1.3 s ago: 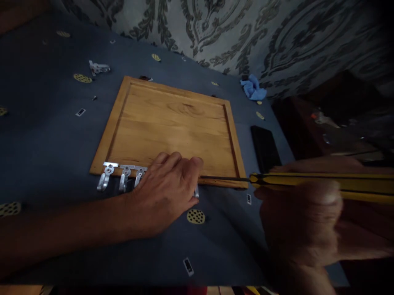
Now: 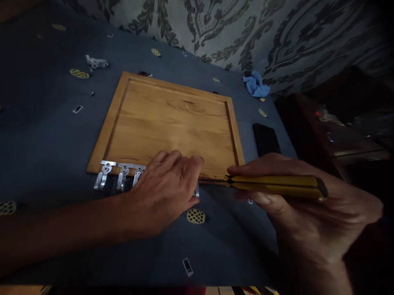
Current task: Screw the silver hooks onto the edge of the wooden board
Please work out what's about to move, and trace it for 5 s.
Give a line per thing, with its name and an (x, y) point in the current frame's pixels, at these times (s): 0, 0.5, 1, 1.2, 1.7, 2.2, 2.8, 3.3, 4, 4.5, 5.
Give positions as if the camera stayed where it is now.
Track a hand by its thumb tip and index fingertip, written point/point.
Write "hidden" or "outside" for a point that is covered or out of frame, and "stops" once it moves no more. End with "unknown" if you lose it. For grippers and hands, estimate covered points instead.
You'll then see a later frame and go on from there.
yellow and black screwdriver: (263, 184) (330, 188) (294, 181) (275, 181) (262, 178) (265, 178) (265, 178) (266, 179) (262, 176) (250, 171) (245, 170)
left hand: (191, 192)/(198, 173) (189, 194)/(195, 171) (170, 197)/(175, 152) (182, 208)/(188, 163) (181, 199)/(197, 168) (178, 194)/(195, 164) (190, 203)/(201, 165) (191, 193)/(200, 163) (191, 193)/(199, 166) stops
right hand: (236, 184)/(234, 172) (341, 183)/(309, 174) (288, 171)/(278, 170) (273, 172)/(266, 171) (256, 173)/(249, 171) (259, 174)/(253, 171) (257, 172)/(253, 170) (260, 173)/(253, 170) (254, 173)/(248, 166) (222, 169)/(233, 172) (220, 169)/(223, 170)

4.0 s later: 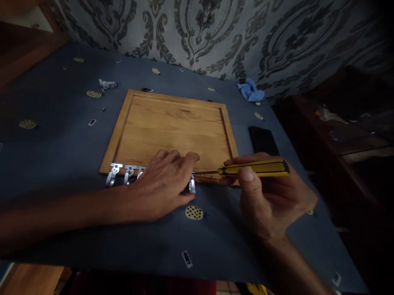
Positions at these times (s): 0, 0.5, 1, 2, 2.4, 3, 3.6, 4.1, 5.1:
yellow and black screwdriver: (242, 170) (227, 164) (226, 165) (236, 169) (232, 174) (237, 170) (242, 167) (236, 173) (267, 169)
right hand: (235, 167)/(231, 162) (205, 163)/(215, 166) (208, 166)/(209, 166) (216, 170)/(220, 169) (213, 179)/(213, 165) unknown

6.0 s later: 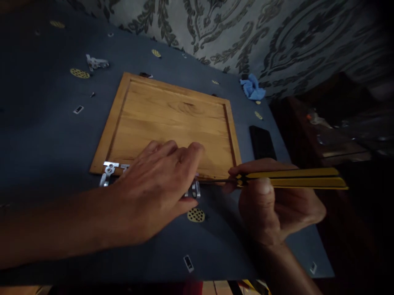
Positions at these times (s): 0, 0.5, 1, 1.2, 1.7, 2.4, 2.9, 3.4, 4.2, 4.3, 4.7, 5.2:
yellow and black screwdriver: (273, 179) (270, 180) (269, 180) (274, 182) (266, 182) (262, 181) (257, 173) (262, 175) (255, 181) (254, 179) (332, 179) (206, 136)
left hand: (188, 195)/(197, 170) outside (174, 279)/(165, 285) (181, 214)/(190, 211) (195, 198)/(206, 171) (196, 194)/(202, 168) (194, 193)/(201, 170) (193, 194)/(201, 171) (195, 193)/(202, 168) (194, 193)/(201, 168) (196, 197)/(201, 172) (153, 152)/(153, 153)
right hand: (248, 176)/(239, 172) (250, 179)/(237, 171) (248, 178)/(234, 169) (251, 178)/(238, 170) (241, 182)/(231, 180) (238, 182)/(231, 177) (244, 173)/(229, 167) (243, 176)/(230, 169) (221, 181)/(220, 180) (219, 178)/(221, 181) (335, 168)/(286, 168) (198, 146)/(197, 132)

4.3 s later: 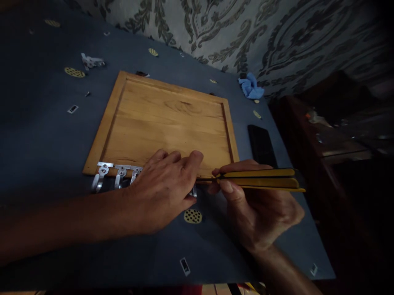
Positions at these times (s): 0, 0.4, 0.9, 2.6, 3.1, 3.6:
yellow and black screwdriver: (251, 179) (334, 179) (203, 135) (199, 125) stops
left hand: (190, 193)/(197, 168) (193, 197)/(197, 171) (147, 151)/(147, 152) unknown
right hand: (215, 177)/(217, 180) (333, 166)/(282, 166) (194, 146)/(194, 130) (228, 156)/(220, 147) unknown

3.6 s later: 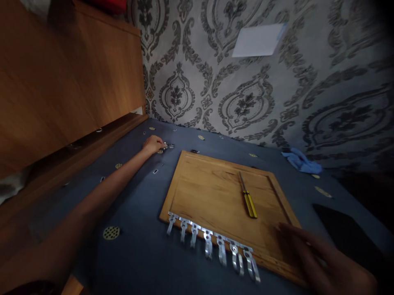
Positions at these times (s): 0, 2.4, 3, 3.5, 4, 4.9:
left hand: (165, 143)/(163, 141) (162, 158)/(162, 152) (163, 158)/(163, 151) (163, 157)/(163, 151) (162, 157)/(162, 150) (165, 166)/(162, 167)

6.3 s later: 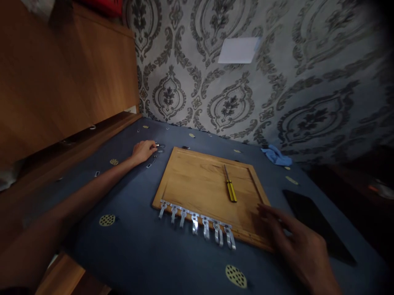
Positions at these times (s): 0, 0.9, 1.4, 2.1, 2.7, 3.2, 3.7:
silver metal hook: (157, 146) (266, 264) (255, 246) (255, 240) (251, 241) stops
left hand: (158, 148)/(156, 143) (261, 252)/(258, 245) (237, 246)/(247, 228) (240, 254)/(248, 225) (239, 255)/(249, 222) (238, 255)/(247, 220) (235, 250)/(244, 223)

